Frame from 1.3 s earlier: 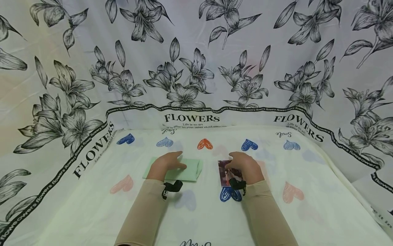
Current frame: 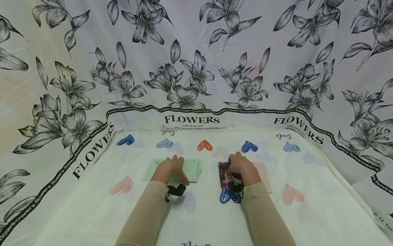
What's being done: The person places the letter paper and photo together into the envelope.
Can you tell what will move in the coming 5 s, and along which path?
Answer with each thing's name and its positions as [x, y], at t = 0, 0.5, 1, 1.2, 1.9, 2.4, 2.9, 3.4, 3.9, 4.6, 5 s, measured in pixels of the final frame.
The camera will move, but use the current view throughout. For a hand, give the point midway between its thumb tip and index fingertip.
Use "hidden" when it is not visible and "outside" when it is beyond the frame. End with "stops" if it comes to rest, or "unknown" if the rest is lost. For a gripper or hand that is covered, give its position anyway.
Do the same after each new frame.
light green envelope: [173, 170] [174, 169] [174, 169] [174, 168] [175, 167] [175, 164] stops
dark purple photo: [230, 174] [228, 174] [221, 175] [215, 168] [216, 159] [218, 150] [215, 151] [213, 154] stops
left hand: [181, 172] [181, 171] [181, 169] [181, 168] [182, 166] [182, 163] [183, 162] stops
right hand: [224, 170] [223, 167] [221, 162] [222, 159] [226, 156] [229, 149] [224, 151] [223, 153] stops

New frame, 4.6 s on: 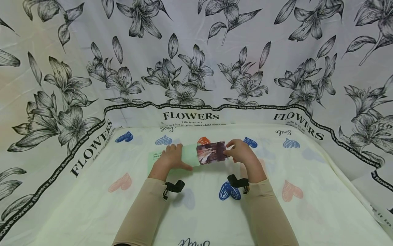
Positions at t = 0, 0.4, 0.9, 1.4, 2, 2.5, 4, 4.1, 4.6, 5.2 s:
dark purple photo: [211, 153] [210, 153] [207, 154] [206, 154] [205, 154] [204, 154] stops
right hand: [221, 150] [220, 150] [217, 152] [219, 151] [219, 155] [216, 155] [214, 156] [213, 156] [216, 153] [211, 155]

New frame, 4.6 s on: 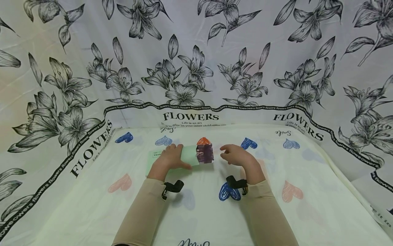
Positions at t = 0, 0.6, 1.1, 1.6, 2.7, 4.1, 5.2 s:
right hand: [216, 154] [211, 156] [212, 155] [211, 155] stops

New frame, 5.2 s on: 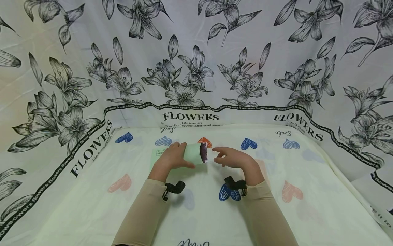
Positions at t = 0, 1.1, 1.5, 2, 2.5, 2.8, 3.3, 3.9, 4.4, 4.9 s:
light green envelope: [178, 157] [179, 157] [179, 157] [181, 157] [182, 157] [185, 157] [186, 157] [177, 160] [174, 164] [173, 165]
pink letter paper: [260, 171] [260, 171] [260, 171] [260, 171] [260, 171] [260, 171] [260, 171] [260, 171] [260, 171] [243, 172]
left hand: [186, 157] [188, 157] [187, 157] [190, 158] [191, 157] [193, 158] [194, 157] [184, 158] [182, 163] [182, 166]
right hand: [208, 156] [206, 158] [206, 157] [206, 159] [204, 160] [204, 161] [204, 162] [222, 153] [242, 163] [243, 165]

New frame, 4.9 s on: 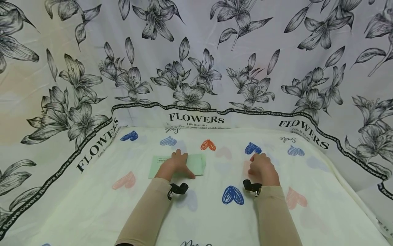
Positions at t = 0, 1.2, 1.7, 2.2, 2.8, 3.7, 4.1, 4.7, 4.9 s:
light green envelope: [177, 165] [180, 162] [181, 160] [183, 156] [182, 154] [183, 150] stops
pink letter paper: [256, 174] [242, 160] [238, 153] [229, 146] [225, 147] [221, 149] stops
left hand: [187, 167] [187, 163] [188, 160] [190, 156] [190, 155] [191, 150] stops
right hand: [247, 169] [251, 151] [250, 144] [243, 139] [238, 140] [234, 150] [232, 144] stops

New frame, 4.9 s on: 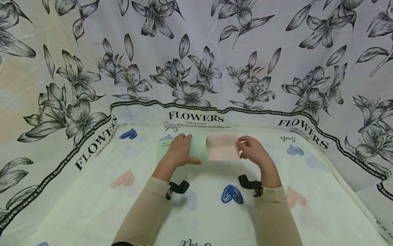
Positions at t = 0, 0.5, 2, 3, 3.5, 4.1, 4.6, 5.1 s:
pink letter paper: [221, 148] [217, 145] [212, 144] stops
right hand: [233, 141] [231, 143] [226, 145] [226, 144] [223, 146] [224, 148] [219, 150] [218, 150]

